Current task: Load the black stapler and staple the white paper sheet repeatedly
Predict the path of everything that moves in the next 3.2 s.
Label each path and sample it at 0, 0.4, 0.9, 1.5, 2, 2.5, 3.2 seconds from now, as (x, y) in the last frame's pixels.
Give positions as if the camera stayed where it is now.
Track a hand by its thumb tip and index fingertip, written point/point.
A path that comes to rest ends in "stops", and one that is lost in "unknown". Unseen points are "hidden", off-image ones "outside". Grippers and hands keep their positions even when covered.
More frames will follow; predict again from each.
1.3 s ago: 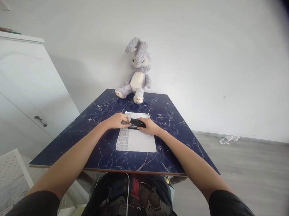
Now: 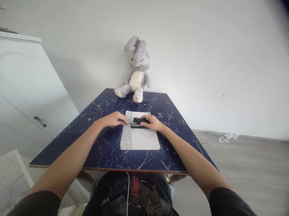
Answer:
black stapler: (140, 123) (139, 123) (143, 119) (155, 116) (151, 119) (150, 119) (147, 120)
white paper sheet: (140, 131) (140, 131) (140, 131) (133, 135) (129, 142) stops
left hand: (126, 125)/(128, 125) (133, 124)/(134, 121) (133, 127)/(136, 118) (140, 131)/(144, 124) (143, 134)/(147, 126) (143, 133)/(146, 126) (142, 132)/(145, 127)
right hand: (141, 124)/(139, 121) (138, 125)/(138, 124) (142, 122)/(141, 116) (156, 118)/(154, 114) (151, 121)/(148, 118) (150, 121)/(145, 116) (145, 122)/(144, 125)

